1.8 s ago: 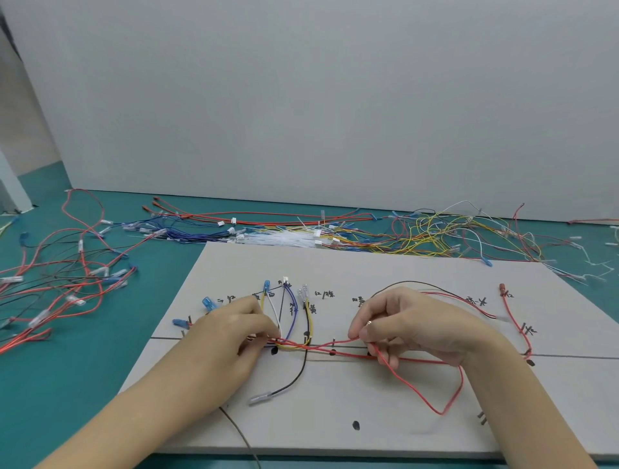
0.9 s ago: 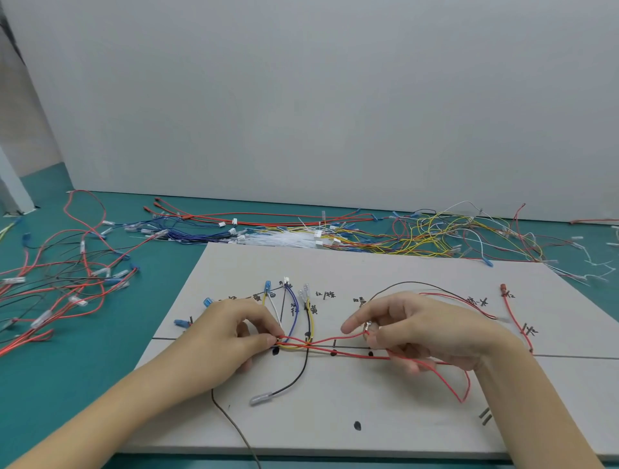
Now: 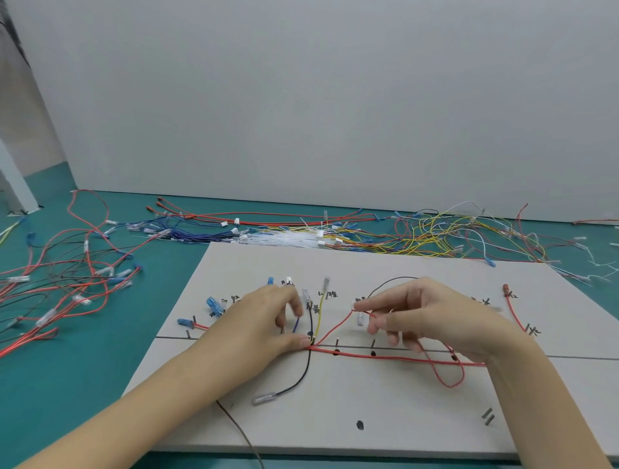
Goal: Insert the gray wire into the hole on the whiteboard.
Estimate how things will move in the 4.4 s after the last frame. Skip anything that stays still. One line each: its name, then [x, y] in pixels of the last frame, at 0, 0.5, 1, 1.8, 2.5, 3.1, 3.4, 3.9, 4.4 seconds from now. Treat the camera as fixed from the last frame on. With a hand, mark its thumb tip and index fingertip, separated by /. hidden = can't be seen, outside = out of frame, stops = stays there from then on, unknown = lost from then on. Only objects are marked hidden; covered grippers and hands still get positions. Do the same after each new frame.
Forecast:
red wire with clear connectors: [448, 385] [413, 323] [408, 305] [404, 300] [382, 296] [393, 315] [388, 321] [393, 322] [400, 351]
thin gray wire with clear connector: [406, 278] [437, 284] [425, 275] [425, 275] [425, 275] [425, 275] [425, 275] [425, 275] [440, 296]
left hand: [313, 337]/[302, 318] [315, 333]/[341, 301] [312, 335]/[326, 299] [311, 334]/[326, 301] [311, 336]/[317, 312] [309, 336]/[282, 294] [310, 338]/[283, 288] [285, 330]/[289, 292] [287, 323]/[307, 325]
right hand: [376, 325]/[355, 312] [360, 302]/[351, 307] [357, 281]/[352, 292] [344, 279]/[343, 290] [318, 276]/[315, 283] [309, 282]/[305, 288] [304, 282]/[297, 286] [302, 311]/[287, 291] [291, 326]/[286, 302]

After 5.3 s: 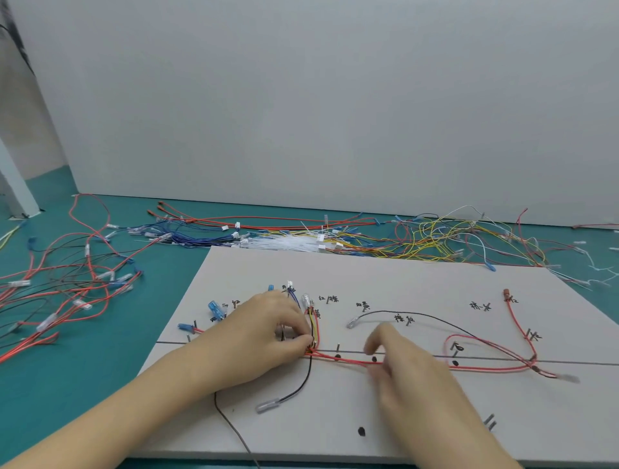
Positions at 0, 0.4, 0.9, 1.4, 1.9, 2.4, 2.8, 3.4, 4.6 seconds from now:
white wiring board: [386, 348] [386, 348] [386, 348] [386, 349] [354, 348] [322, 338] stops
red wire with clear connectors: [397, 366] [398, 359] [403, 358] [404, 357] [372, 355] [344, 346] [356, 347] [351, 348] [350, 347]
thin gray wire with clear connector: [453, 325] [464, 326] [479, 321] [481, 321] [456, 320] [442, 312] [457, 318] [458, 320] [438, 307]
left hand: [315, 338]/[312, 345] [323, 340]/[310, 344] [323, 342]/[319, 347] [319, 337]/[320, 347] [281, 337]/[283, 347] [256, 327]/[256, 333] [347, 339]/[357, 326] [423, 346]/[423, 349] [455, 344]/[467, 345]
right hand: [373, 361]/[365, 348] [454, 360]/[465, 369] [458, 358]/[447, 352] [458, 354]/[450, 349] [427, 352]/[421, 346] [416, 342]/[406, 346] [464, 357]/[473, 366] [484, 358]/[482, 346] [479, 331]/[455, 322]

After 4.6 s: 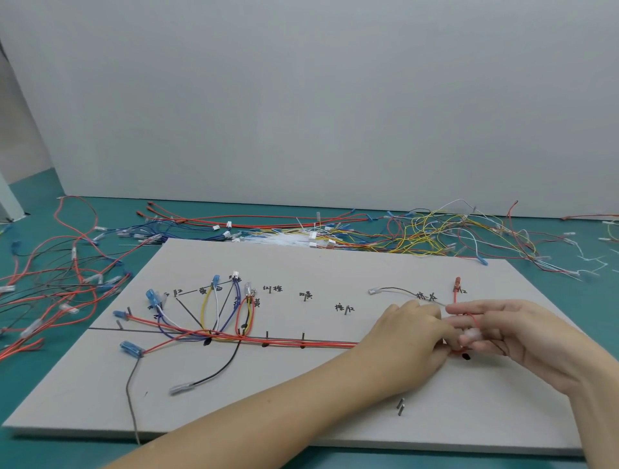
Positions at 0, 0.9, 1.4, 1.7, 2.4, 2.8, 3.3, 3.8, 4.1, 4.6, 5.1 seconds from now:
thin gray wire with clear connector: [430, 301] [443, 317] [433, 320] [439, 328] [435, 334] [440, 336] [435, 344] [455, 348] [475, 359] [481, 351] hidden
left hand: [447, 337]/[459, 338] [439, 307]/[435, 298] [433, 292]/[431, 284] [430, 283]/[437, 276] [431, 280]/[428, 274] [435, 285]/[428, 279] [419, 295]/[431, 293] [443, 330]/[447, 332] [461, 340]/[460, 339] [462, 334]/[459, 337] [461, 335]/[459, 337]
right hand: [471, 324]/[447, 316] [436, 300]/[438, 315] [432, 306]/[433, 305] [431, 314]/[431, 299] [449, 326]/[462, 324] [452, 322]/[449, 334] [444, 339]/[445, 336] [444, 354]/[477, 377] [477, 363]/[501, 367] [470, 326]/[466, 324] [472, 329]/[463, 328]

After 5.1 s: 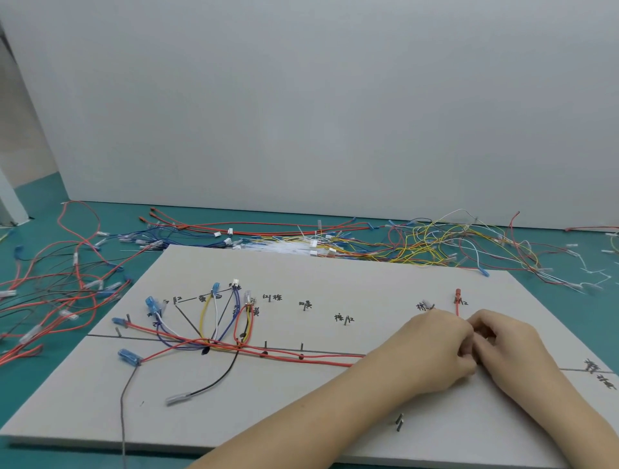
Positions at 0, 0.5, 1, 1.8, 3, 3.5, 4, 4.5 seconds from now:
white wiring board: [312, 345] [310, 345] [276, 331] [273, 331] [258, 330] stops
red wire with clear connectors: [348, 357] [344, 355] [308, 341] [309, 340] [298, 338] stops
left hand: [460, 348]/[458, 350] [459, 346]/[455, 350] [416, 336]/[415, 340] [419, 333]/[415, 338] [410, 332]/[429, 337] stops
right hand: [472, 341]/[462, 341] [470, 339]/[465, 343] [425, 319]/[424, 325] [423, 319]/[431, 322] [469, 298]/[483, 331] [519, 327]/[504, 333] [528, 344]/[514, 330] [526, 334]/[510, 331]

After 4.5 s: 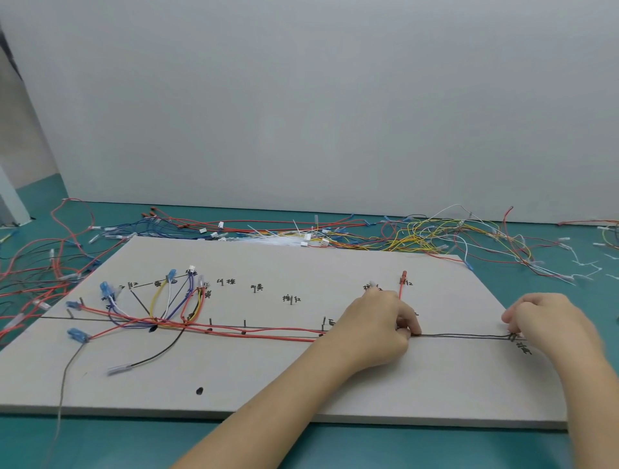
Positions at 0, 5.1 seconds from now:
right hand: [518, 323]/[503, 320] [400, 246]/[391, 265]

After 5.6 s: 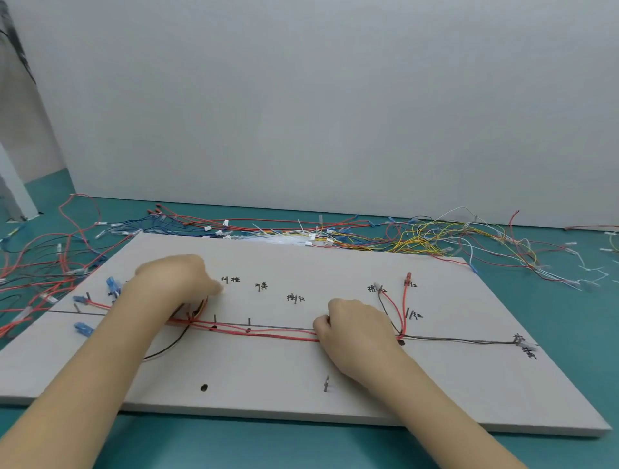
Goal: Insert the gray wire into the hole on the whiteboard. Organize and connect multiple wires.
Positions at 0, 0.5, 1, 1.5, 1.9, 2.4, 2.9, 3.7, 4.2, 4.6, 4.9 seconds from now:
white wiring board: [262, 322] [262, 322] [263, 320] [350, 333] [360, 335] [378, 338] stops
red wire with clear connectors: [298, 331] [298, 331] [298, 331] [387, 340] [415, 350] stops
thin gray wire with clear connector: [447, 338] [447, 338] [447, 338] [537, 345] [542, 344] [566, 353] stops
left hand: [220, 282]/[194, 286] [200, 281]/[196, 282] [209, 275]/[191, 283] [288, 292]/[271, 307] [282, 293]/[251, 297] [269, 285]/[253, 297] [288, 272]/[280, 289] [245, 295]/[238, 297] [259, 283]/[247, 285] [307, 247]/[318, 239] [312, 251]/[323, 238]
right hand: [324, 307]/[339, 323] [324, 310]/[341, 325] [327, 311]/[341, 323] [411, 323]/[425, 333] [368, 293]/[382, 308] [383, 301]/[399, 312] [403, 304]/[422, 317] [402, 305]/[422, 315] [396, 301]/[420, 315] [404, 297]/[424, 310] [406, 298]/[419, 316]

